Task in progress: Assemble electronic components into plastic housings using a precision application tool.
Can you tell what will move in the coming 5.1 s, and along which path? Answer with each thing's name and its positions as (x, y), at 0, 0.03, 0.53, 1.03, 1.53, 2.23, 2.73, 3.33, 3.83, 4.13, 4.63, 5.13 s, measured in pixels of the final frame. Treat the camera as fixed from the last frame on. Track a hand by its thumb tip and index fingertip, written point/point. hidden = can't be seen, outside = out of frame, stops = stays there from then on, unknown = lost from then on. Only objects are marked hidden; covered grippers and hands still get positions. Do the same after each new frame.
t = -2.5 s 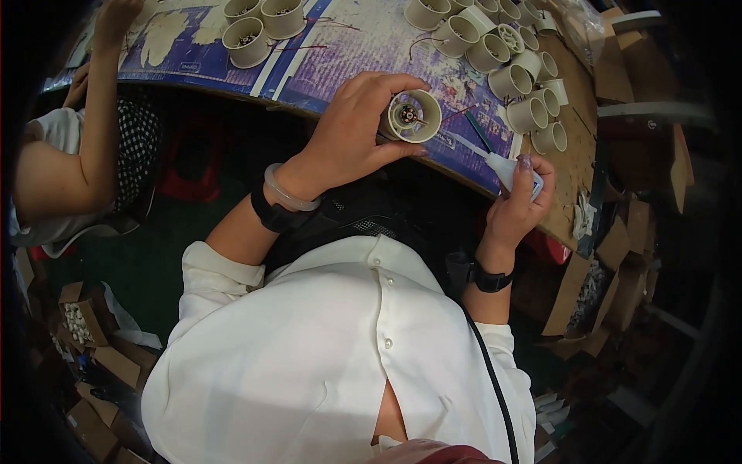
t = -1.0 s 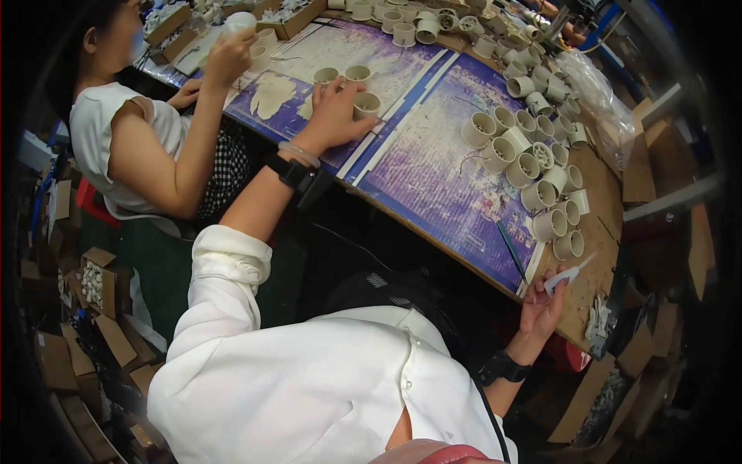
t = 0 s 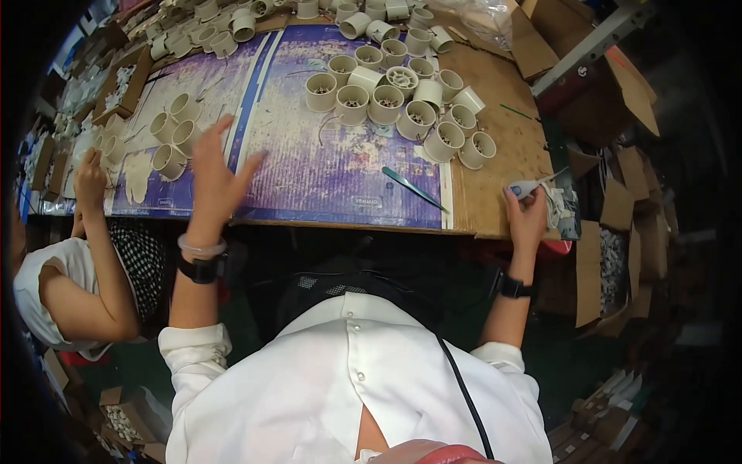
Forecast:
cream cylindrical plastic housing with wires: (364, 80) (364, 80) (364, 80) (376, 51) (326, 145) (333, 171) (321, 172) (329, 183) (327, 186) (327, 188) (329, 185) (336, 188)
left hand: (256, 156)/(227, 121) (269, 161)/(241, 124) (320, 175)/(299, 141) (324, 174)/(304, 143) (322, 178)/(303, 123) (322, 180)/(325, 146) (332, 190)/(313, 140) (340, 205)/(325, 156) (339, 200)/(327, 167) (339, 201)/(329, 169) (334, 207)/(325, 157) (337, 213)/(330, 168)
right hand: (516, 192)/(526, 188) (517, 195)/(528, 191) (386, 71)/(391, 62) (380, 71)/(386, 34) (362, 132)/(325, 138) (351, 183)/(345, 174) (348, 193)/(348, 186) (358, 183)/(360, 179) (354, 188)/(357, 179) (355, 189)/(357, 181) (353, 208)/(359, 201) (360, 210)/(348, 208)

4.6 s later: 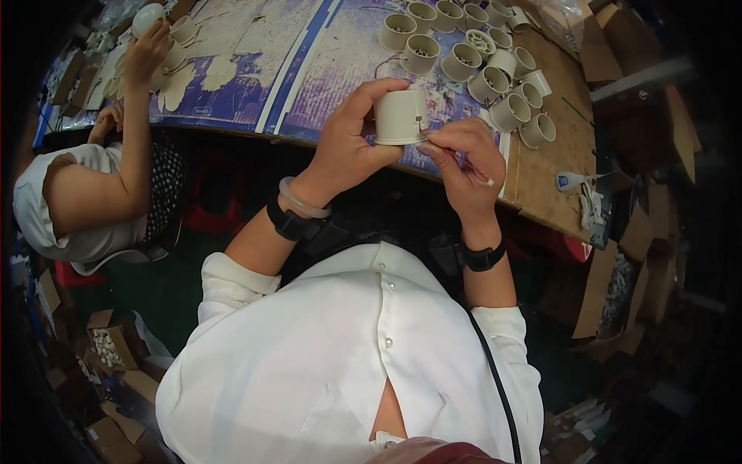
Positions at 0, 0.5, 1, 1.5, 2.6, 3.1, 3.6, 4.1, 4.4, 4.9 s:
dark teal tweezers: (461, 130) (461, 130) (461, 130) (457, 127) (462, 118) (422, 101) (411, 100) stops
left hand: (396, 143)/(403, 88) (397, 150)/(399, 104) (398, 141)/(386, 106) (394, 152)/(407, 108) (400, 144)/(402, 99) stops
right hand: (420, 147)/(431, 140) (425, 152)/(417, 145) (483, 148)/(489, 132) (484, 151)/(481, 139) (472, 141)/(474, 135) (423, 131)/(430, 119) (414, 128)/(420, 122) (419, 129)/(427, 120) (423, 129)/(429, 119) (416, 131)/(424, 122)

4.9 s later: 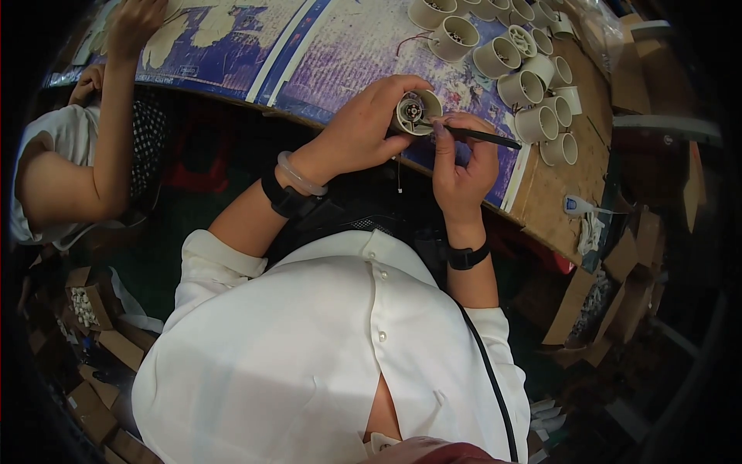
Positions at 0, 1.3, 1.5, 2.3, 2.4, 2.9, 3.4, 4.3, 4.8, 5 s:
cream cylindrical plastic housing with wires: hidden hidden (418, 113) (429, 110) (432, 110) (415, 108) (420, 113) stops
dark teal tweezers: (472, 135) (472, 137) (472, 137) (485, 124) (488, 125) (477, 133) (476, 136) (471, 135) stops

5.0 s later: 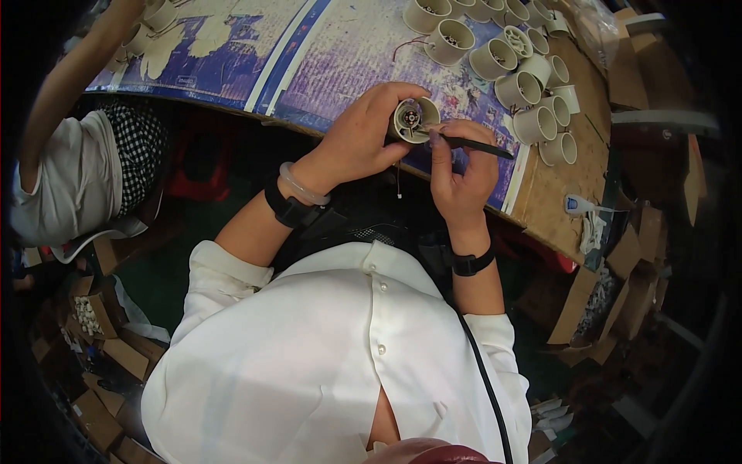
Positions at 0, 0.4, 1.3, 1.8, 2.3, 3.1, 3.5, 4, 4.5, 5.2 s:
cream cylindrical plastic housing with wires: (414, 119) (412, 117) (324, 56) stops
dark teal tweezers: (466, 143) (462, 140) (509, 73) (507, 108) (518, 110) (482, 155) (476, 148) (482, 148) (480, 150) (475, 150)
cream cylindrical plastic housing with wires: (450, 42) (450, 42) (451, 82) (448, 124) (444, 142) (437, 124) (434, 123) (434, 125) stops
left hand: (410, 143)/(420, 94) (410, 138)/(418, 92) (366, 91)/(340, 17) (415, 134)/(436, 86) (419, 142)/(440, 102) (420, 134)/(429, 88) (413, 125)/(428, 81) (411, 125)/(424, 84) (412, 130)/(425, 84) (407, 125)/(420, 86)
right hand: (433, 133)/(441, 127) (439, 133)/(444, 126) (477, 68)/(480, 61) (473, 93)/(481, 85) (483, 95)/(498, 92) (454, 147)/(458, 152) (451, 146)/(452, 147) (446, 140)/(465, 152) (440, 142)/(464, 154) (434, 143)/(458, 155)

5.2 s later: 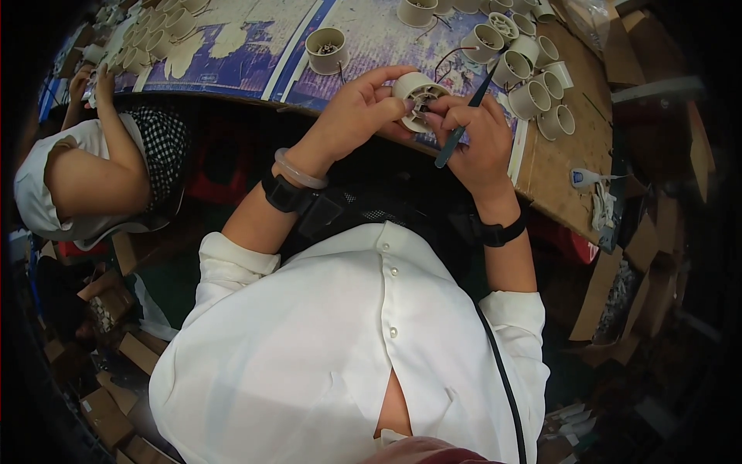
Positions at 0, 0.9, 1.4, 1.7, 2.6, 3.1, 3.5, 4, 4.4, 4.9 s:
dark teal tweezers: (465, 119) (491, 133) (499, 136) (500, 152) (463, 172) (477, 152) (478, 160) (471, 160) (492, 157) (484, 160)
cream cylindrical plastic housing with wires: (421, 102) (418, 98) (413, 101) (424, 117) (418, 128) (410, 112) (415, 117) (406, 100) (411, 101) (415, 111)
left hand: (403, 104)/(413, 72) (413, 118)/(418, 67) (412, 122)/(415, 74) (414, 140)/(410, 124) (410, 150)/(412, 140) (414, 141)/(402, 87) (417, 144)/(408, 92) (401, 126)/(399, 74) (404, 124)/(400, 72) (415, 134)/(408, 79)
right hand: (428, 118)/(449, 124) (453, 107)/(481, 113) (459, 122)/(489, 116) (458, 139)/(490, 133) (437, 142)/(462, 150) (437, 143)/(462, 147) (429, 151)/(457, 157) (435, 151)/(468, 156) (444, 143)/(484, 147) (432, 147)/(471, 153)

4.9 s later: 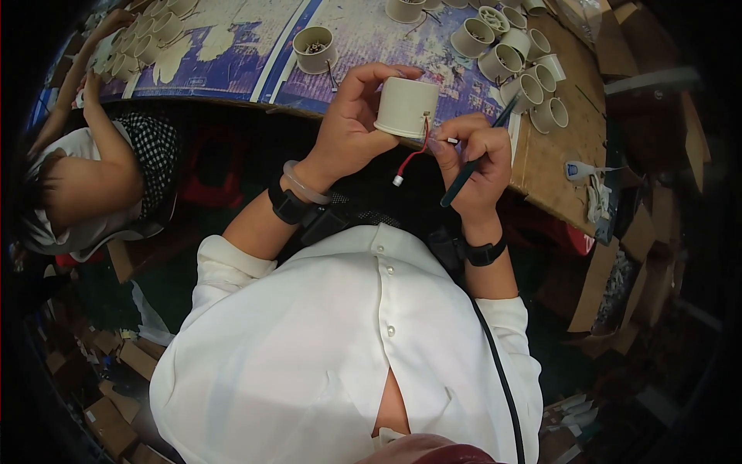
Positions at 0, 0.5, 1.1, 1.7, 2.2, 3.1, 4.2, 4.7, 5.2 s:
dark teal tweezers: (478, 155) (477, 161) (466, 164) (489, 127) (505, 128) (452, 120) (456, 114) (460, 123) (458, 124)
left hand: (407, 131)/(398, 75) (410, 132)/(399, 76) (405, 132)/(400, 83) (395, 128)/(400, 81) (396, 131)/(411, 85) (397, 125)/(407, 82) stops
right hand: (424, 144)/(465, 149) (427, 145)/(468, 155) (417, 152)/(441, 164) (476, 115)/(453, 122) (463, 117)/(466, 110) (415, 112)/(421, 108) (418, 108)/(426, 105) (421, 114)/(428, 109) (419, 115)/(427, 110)

